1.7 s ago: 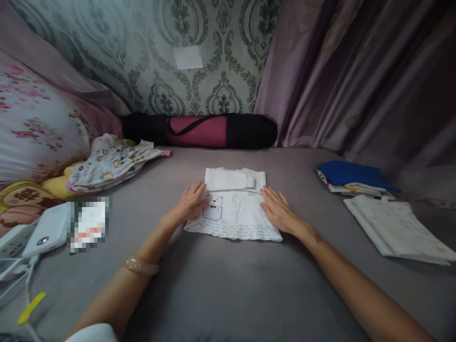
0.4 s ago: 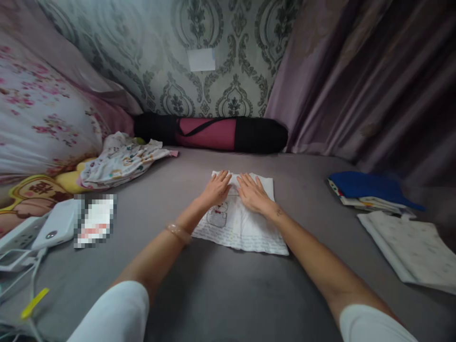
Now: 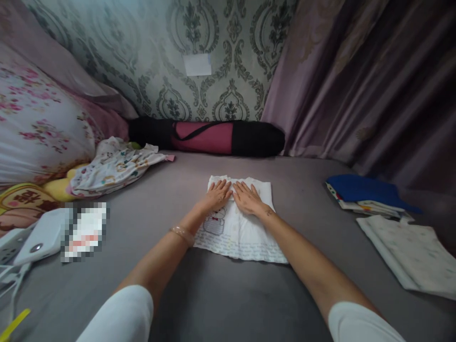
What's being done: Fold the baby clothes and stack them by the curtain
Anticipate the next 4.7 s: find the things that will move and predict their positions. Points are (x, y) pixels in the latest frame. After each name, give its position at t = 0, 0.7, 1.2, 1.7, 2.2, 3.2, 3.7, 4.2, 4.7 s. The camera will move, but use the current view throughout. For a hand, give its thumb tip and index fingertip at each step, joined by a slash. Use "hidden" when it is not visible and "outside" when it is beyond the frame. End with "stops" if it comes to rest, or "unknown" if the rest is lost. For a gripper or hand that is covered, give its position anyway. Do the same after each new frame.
white baby shirt with bear print: (239, 220) (239, 220) (238, 223) (238, 224) (242, 252) (241, 214) (240, 213) stops
left hand: (231, 192)/(229, 184) (187, 239)/(196, 226) (185, 243)/(201, 229) (191, 238)/(198, 236) (180, 271)/(197, 265) (207, 199)/(210, 196) (205, 196)/(206, 196) (206, 193)/(205, 189) (202, 192)/(202, 192)
right hand: (234, 194)/(234, 185) (292, 253)/(280, 241) (288, 260)/(274, 247) (288, 258)/(277, 253) (311, 290)/(294, 279) (277, 203)/(276, 201) (277, 201)/(275, 201) (274, 198)/(276, 194) (280, 198)/(276, 199)

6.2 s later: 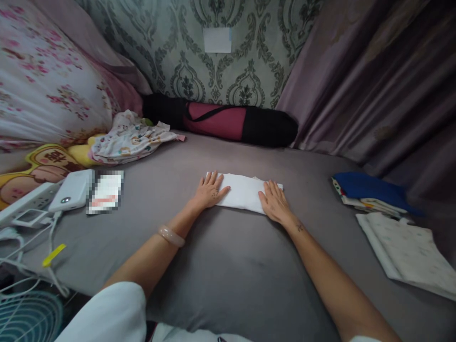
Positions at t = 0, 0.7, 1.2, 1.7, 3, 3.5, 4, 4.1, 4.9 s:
left hand: (229, 188)/(222, 176) (239, 189)/(235, 176) (237, 191)/(233, 179) (240, 191)/(237, 180) (223, 188)/(220, 179) (207, 173)/(212, 174) (202, 175)/(206, 170) (200, 175)/(205, 170) (214, 178)/(213, 172)
right hand: (261, 193)/(265, 184) (263, 191)/(266, 180) (261, 194)/(264, 184) (246, 193)/(246, 182) (228, 192)/(229, 180) (216, 190)/(218, 179) (209, 186)/(210, 175) (206, 189)/(207, 177) (283, 182)/(281, 184)

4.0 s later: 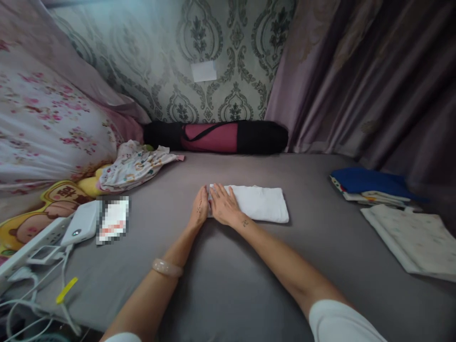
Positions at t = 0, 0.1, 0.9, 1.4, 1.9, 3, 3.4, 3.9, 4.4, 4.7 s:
white baby shirt with bear print: (248, 203) (248, 203) (248, 203) (249, 204) (255, 200) (246, 200) (235, 202) stops
left hand: (204, 190)/(207, 186) (202, 191)/(206, 186) (215, 192)/(214, 186) (247, 199)/(246, 193) (250, 199)/(247, 190) unknown
right hand: (212, 201)/(211, 190) (209, 203)/(209, 192) (283, 187)/(281, 189) (274, 196)/(278, 204) (278, 193)/(278, 193) (259, 188)/(256, 185) (233, 192)/(232, 189) (243, 182)/(239, 181) (235, 197)/(239, 186) (230, 192)/(233, 180)

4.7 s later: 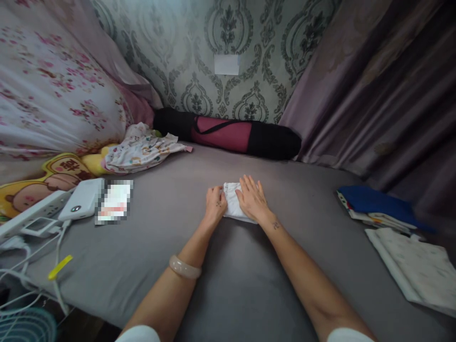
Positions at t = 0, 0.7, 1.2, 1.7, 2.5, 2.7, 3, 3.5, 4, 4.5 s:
white baby shirt with bear print: (239, 202) (239, 202) (239, 202) (243, 204) (243, 196) (241, 187) (248, 186) (254, 203) stops
left hand: (222, 194)/(225, 189) (217, 192)/(219, 187) (216, 192)/(218, 189) (229, 194)/(222, 203) (238, 191)/(232, 195) (243, 196)/(241, 195) (261, 213)/(267, 207) (234, 198)/(235, 193) (242, 202)/(241, 194) (244, 203)/(245, 195)
right hand: (238, 192)/(241, 180) (233, 193)/(237, 182) (223, 202)/(226, 190) (251, 187)/(245, 180) (254, 189)/(247, 187) (255, 180)/(242, 183) (251, 186)/(250, 186) (273, 193)/(272, 191) (257, 196)/(259, 204) (262, 195)/(260, 200)

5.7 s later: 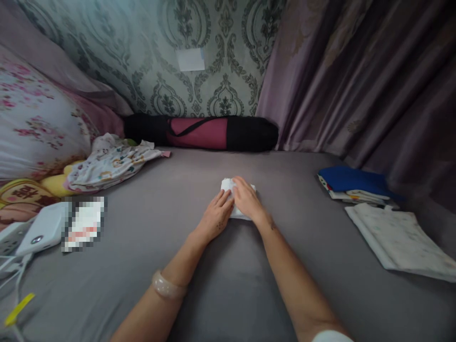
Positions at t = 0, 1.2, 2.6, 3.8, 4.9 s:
white baby shirt with bear print: (238, 199) (238, 199) (240, 204) outside hidden
left hand: (231, 208)/(236, 198) (209, 191)/(215, 199) (235, 200)/(233, 203) (227, 198)/(233, 203) (237, 202)/(238, 206)
right hand: (239, 188)/(235, 181) (227, 193)/(231, 182) (234, 211)/(237, 193) outside (278, 207)/(269, 195)

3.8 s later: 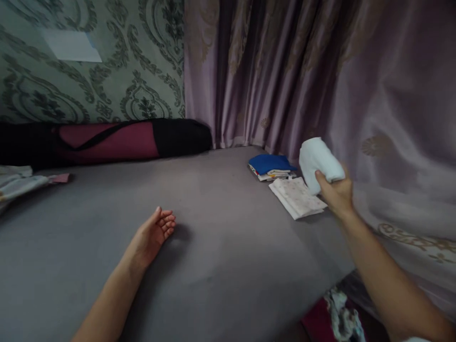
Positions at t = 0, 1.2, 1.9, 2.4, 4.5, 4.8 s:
white baby shirt with bear print: (319, 164) hidden hidden hidden (265, 195) (265, 195)
white baby garment with cartoon print: (16, 184) (16, 184) outside outside (70, 227) (51, 244)
left hand: (163, 210)/(171, 213) (177, 209)/(179, 213) outside outside (145, 197)/(153, 198) (98, 196)/(104, 201)
right hand: (315, 175)/(324, 161) (221, 201)/(210, 192) (169, 225)/(167, 212) (169, 224)/(167, 212) (178, 211)/(167, 210) (196, 200)/(184, 202)

